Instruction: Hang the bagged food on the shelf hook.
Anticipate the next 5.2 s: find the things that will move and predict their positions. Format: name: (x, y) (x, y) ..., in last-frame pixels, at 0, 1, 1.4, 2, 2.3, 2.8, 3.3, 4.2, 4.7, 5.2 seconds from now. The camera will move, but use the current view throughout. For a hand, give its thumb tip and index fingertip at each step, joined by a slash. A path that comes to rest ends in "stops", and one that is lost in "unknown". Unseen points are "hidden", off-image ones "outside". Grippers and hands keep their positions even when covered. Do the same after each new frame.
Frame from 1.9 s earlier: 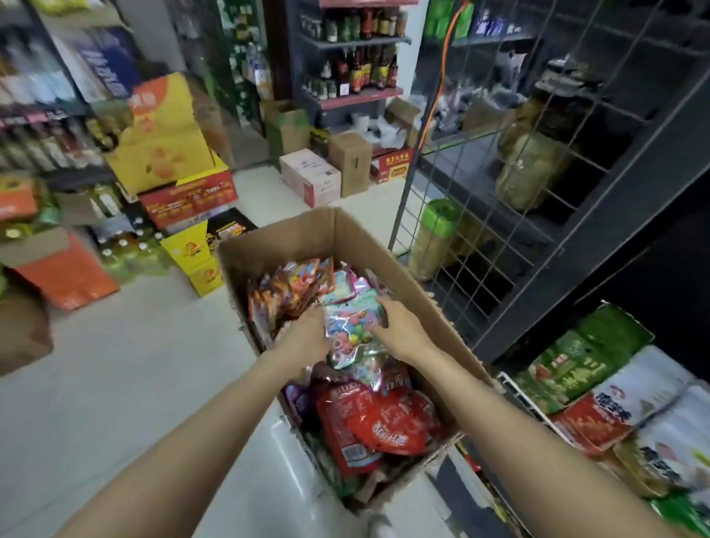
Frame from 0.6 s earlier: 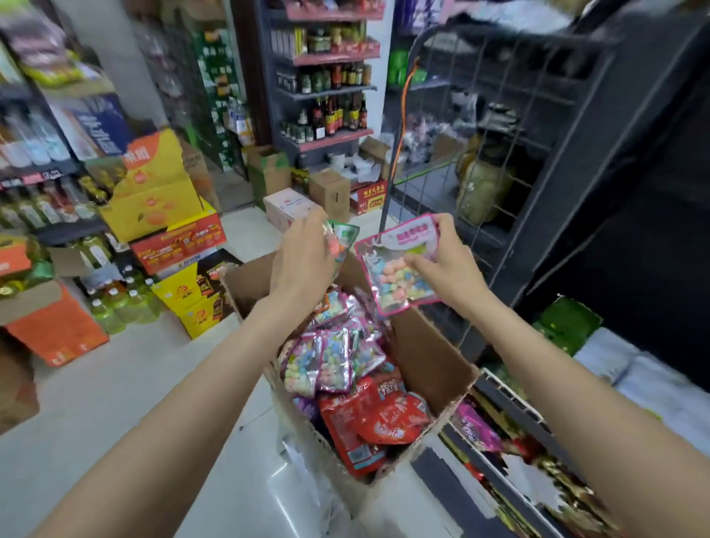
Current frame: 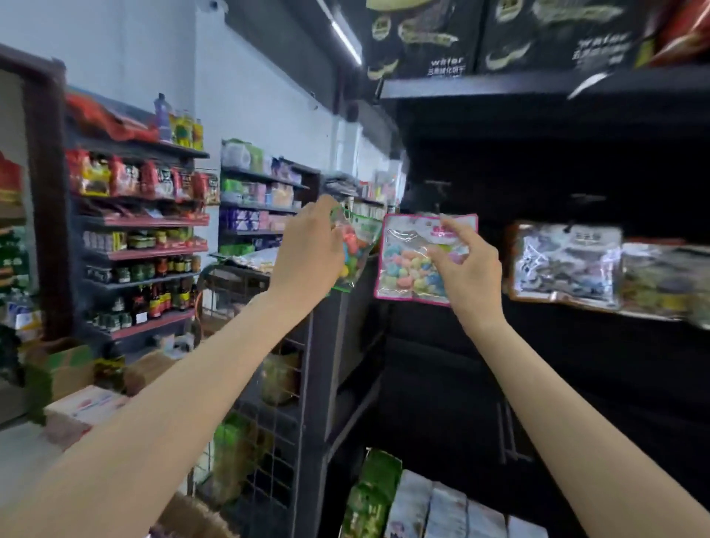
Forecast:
green-edged bag of multicolored candy balls: (354, 250) (404, 231) (422, 238) (442, 232) (439, 238) (444, 232) (448, 227) stops
pink-edged bag of pastel candy: (419, 260) (437, 236) (450, 234) hidden hidden hidden hidden hidden hidden hidden
pink-edged bag of pastel candy: hidden hidden hidden hidden hidden hidden hidden hidden outside (154, 517)
left hand: (336, 223)/(337, 211) (383, 205)/(382, 199) (397, 215)/(394, 214) (415, 204)/(423, 190) (413, 214)/(421, 199) (433, 242)/(430, 214) (394, 235)/(398, 226) outside outside outside/(92, 524)
right hand: (431, 243)/(441, 213) (441, 226)/(465, 211) (463, 209)/(461, 196) (458, 209)/(461, 187) (453, 220)/(459, 195) (447, 211)/(473, 203) (415, 251)/(409, 242) outside outside (157, 526)/(154, 498)

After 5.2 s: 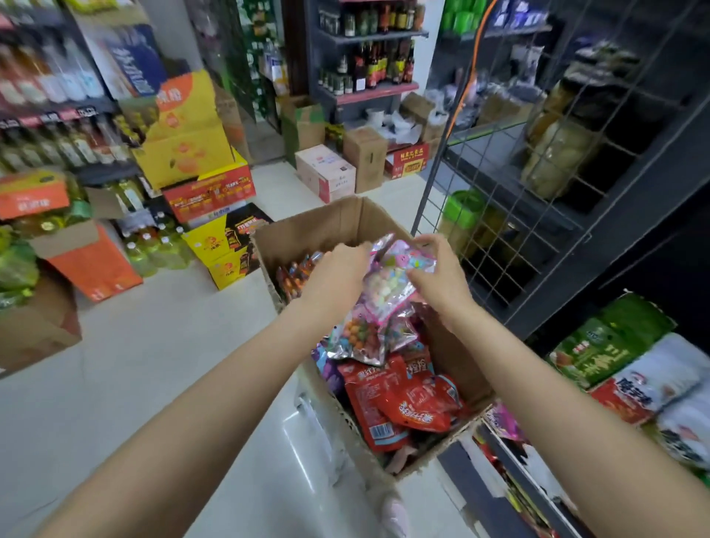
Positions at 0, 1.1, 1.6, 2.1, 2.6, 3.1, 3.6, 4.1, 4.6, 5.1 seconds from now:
pink-edged bag of pastel candy: (410, 262) hidden hidden hidden outside hidden hidden hidden hidden hidden
pink-edged bag of pastel candy: (383, 291) outside hidden outside outside hidden outside outside outside outside

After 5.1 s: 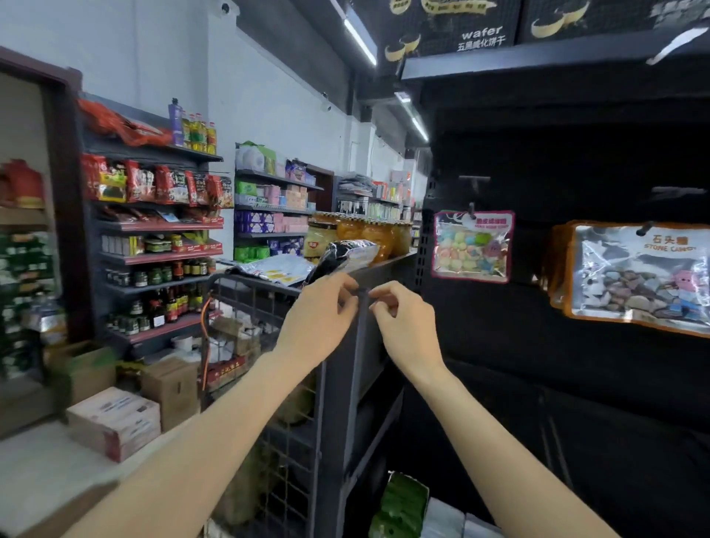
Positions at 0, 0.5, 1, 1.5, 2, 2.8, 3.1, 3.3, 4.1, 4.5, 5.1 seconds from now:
green-edged bag of orange candy balls: hidden outside outside outside (163, 449) (434, 239) (416, 241) (414, 247) (460, 266) (468, 245) (466, 249)
pink-edged bag of pastel candy: hidden hidden outside outside (263, 439) (477, 256) (453, 246) (454, 253) (501, 231) hidden hidden
left hand: (354, 295)/(359, 282) outside outside outside (183, 409)/(175, 393) (406, 235)/(393, 208) (395, 238)/(380, 206) (404, 235)/(386, 205) (462, 256)/(438, 200) (460, 240)/(446, 193) (463, 244)/(449, 198)
right hand: (377, 302)/(367, 291) outside outside outside (276, 390)/(264, 397) (502, 221)/(506, 198) (479, 216)/(485, 193) (475, 228)/(479, 206) (460, 240)/(480, 188) (484, 217)/(491, 185) (489, 219)/(496, 187)

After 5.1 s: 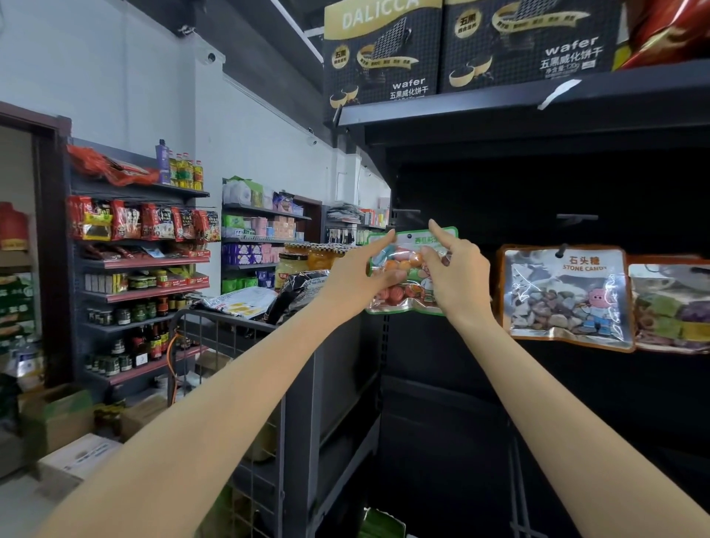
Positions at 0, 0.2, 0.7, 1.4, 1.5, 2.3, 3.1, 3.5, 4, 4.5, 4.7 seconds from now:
left hand: (408, 268)/(395, 225) (407, 265)/(395, 221) (400, 269)/(392, 234) (392, 273)/(394, 244) (371, 280)/(379, 257) outside outside outside outside outside outside
right hand: (431, 244)/(437, 214) (430, 240)/(436, 211) (419, 254)/(438, 223) (417, 271)/(415, 256) (391, 278)/(385, 269) outside outside outside outside outside outside

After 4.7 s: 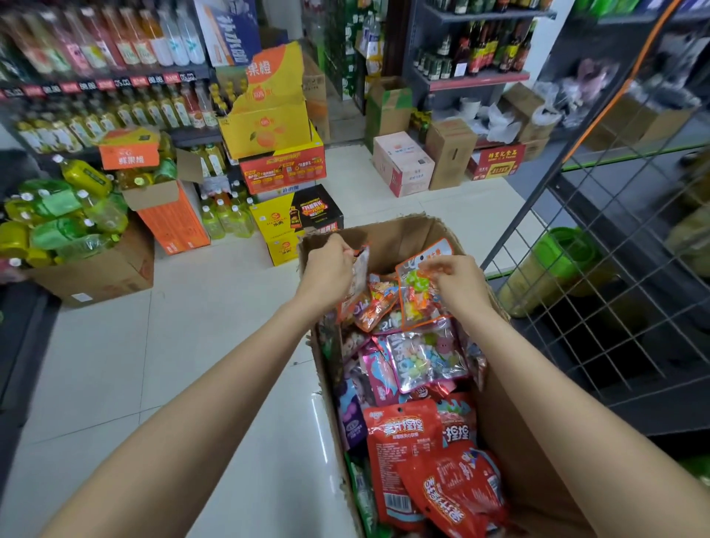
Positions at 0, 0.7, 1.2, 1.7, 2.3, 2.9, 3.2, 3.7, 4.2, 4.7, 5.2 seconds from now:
orange-edged bag of fruit candy: (423, 287) outside hidden hidden hidden hidden hidden hidden hidden hidden hidden
orange-edged bag of fruit candy: (355, 283) (644, 215) hidden hidden hidden hidden hidden hidden hidden hidden hidden
left hand: (344, 246)/(346, 253) (686, 373)/(659, 287) unknown
right hand: (442, 272)/(421, 264) outside unknown

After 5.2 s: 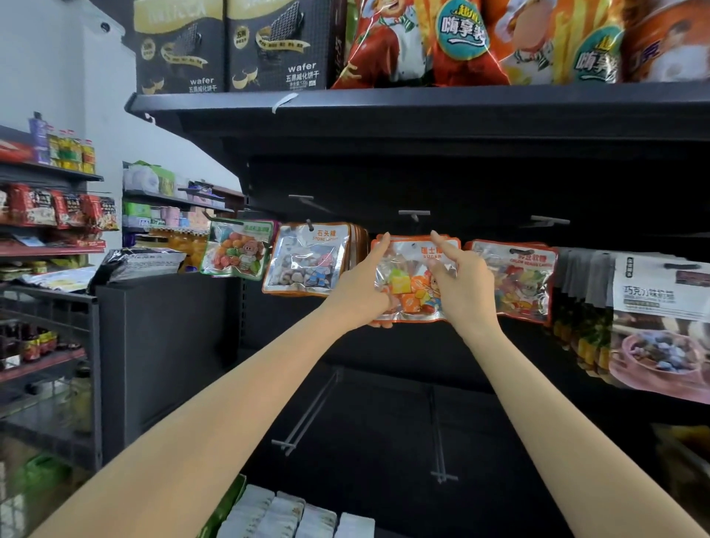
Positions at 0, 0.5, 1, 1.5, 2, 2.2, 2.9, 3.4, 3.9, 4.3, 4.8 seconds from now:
left hand: (397, 300)/(386, 230) (384, 289)/(380, 226) (386, 285)/(382, 224) (397, 273)/(393, 246) (233, 268)/(238, 262) (88, 323)/(95, 320) outside outside outside outside outside
right hand: (434, 258)/(437, 226) (434, 247)/(436, 216) (417, 270)/(430, 234) (421, 278)/(420, 261) (272, 270)/(265, 268) (128, 314)/(120, 310) outside outside outside outside (39, 333)/(38, 326)

